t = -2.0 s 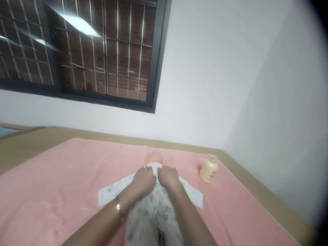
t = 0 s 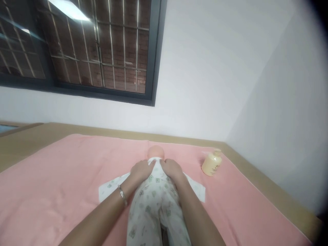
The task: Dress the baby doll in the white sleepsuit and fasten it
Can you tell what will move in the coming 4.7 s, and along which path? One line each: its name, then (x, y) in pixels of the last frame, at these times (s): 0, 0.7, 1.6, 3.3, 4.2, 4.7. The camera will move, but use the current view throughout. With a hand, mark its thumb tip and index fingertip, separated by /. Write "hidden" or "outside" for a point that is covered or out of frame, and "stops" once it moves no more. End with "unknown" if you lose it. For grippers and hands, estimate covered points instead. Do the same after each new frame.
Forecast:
left hand: (155, 160)/(149, 167) (155, 159)/(151, 167) (155, 159)/(152, 166) (159, 165)/(153, 172) (155, 161)/(150, 168) (155, 165)/(149, 170)

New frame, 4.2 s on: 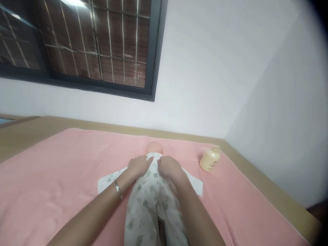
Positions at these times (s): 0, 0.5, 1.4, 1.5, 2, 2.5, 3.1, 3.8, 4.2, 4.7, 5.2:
left hand: (153, 157)/(148, 163) (154, 160)/(147, 165) (152, 157)/(147, 163) (153, 156)/(147, 163) (156, 155)/(149, 161) (155, 155)/(149, 161) (155, 156)/(148, 161) (157, 163)/(151, 159) (150, 156)/(150, 155) (152, 158)/(148, 162) (153, 161)/(150, 164)
right hand: (158, 161)/(160, 166) (161, 158)/(162, 163) (160, 157)/(160, 164) (160, 157)/(161, 163) (158, 154)/(162, 160) (158, 154)/(162, 161) (159, 153)/(162, 160) (159, 154)/(161, 160) (156, 164)/(156, 163) (159, 164)/(160, 168) (160, 159)/(163, 165)

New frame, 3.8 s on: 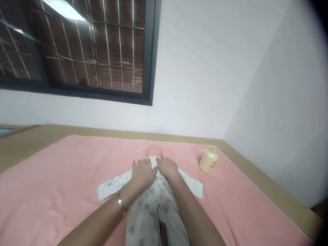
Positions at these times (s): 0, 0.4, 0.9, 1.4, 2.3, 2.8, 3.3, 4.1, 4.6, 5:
left hand: (157, 166)/(150, 162) (150, 159)/(149, 159) (151, 161)/(148, 166) (153, 164)/(149, 167) (152, 161)/(148, 166) (151, 160)/(146, 167) (155, 169)/(149, 166) (152, 159)/(147, 165) stops
right hand: (158, 157)/(161, 164) (155, 167)/(156, 166) (158, 167)/(160, 171) (159, 162)/(162, 168) (157, 163)/(159, 168) (156, 165)/(159, 172) (160, 157)/(162, 164) (157, 157)/(160, 165) stops

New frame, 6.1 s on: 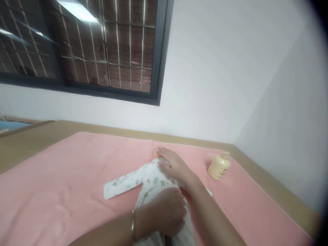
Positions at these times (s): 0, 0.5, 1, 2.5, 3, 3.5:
right hand: (160, 163)/(156, 152) (154, 173)/(145, 165) (155, 173)/(147, 165) (155, 173)/(149, 162) (153, 172)/(148, 161) (171, 173)/(163, 172)

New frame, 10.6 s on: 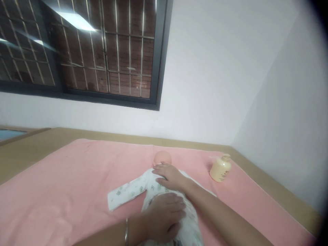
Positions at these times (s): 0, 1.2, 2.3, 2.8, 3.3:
right hand: (157, 180)/(151, 173) (162, 185)/(156, 173) (167, 191)/(160, 177) (155, 184)/(148, 177) (155, 186)/(147, 185)

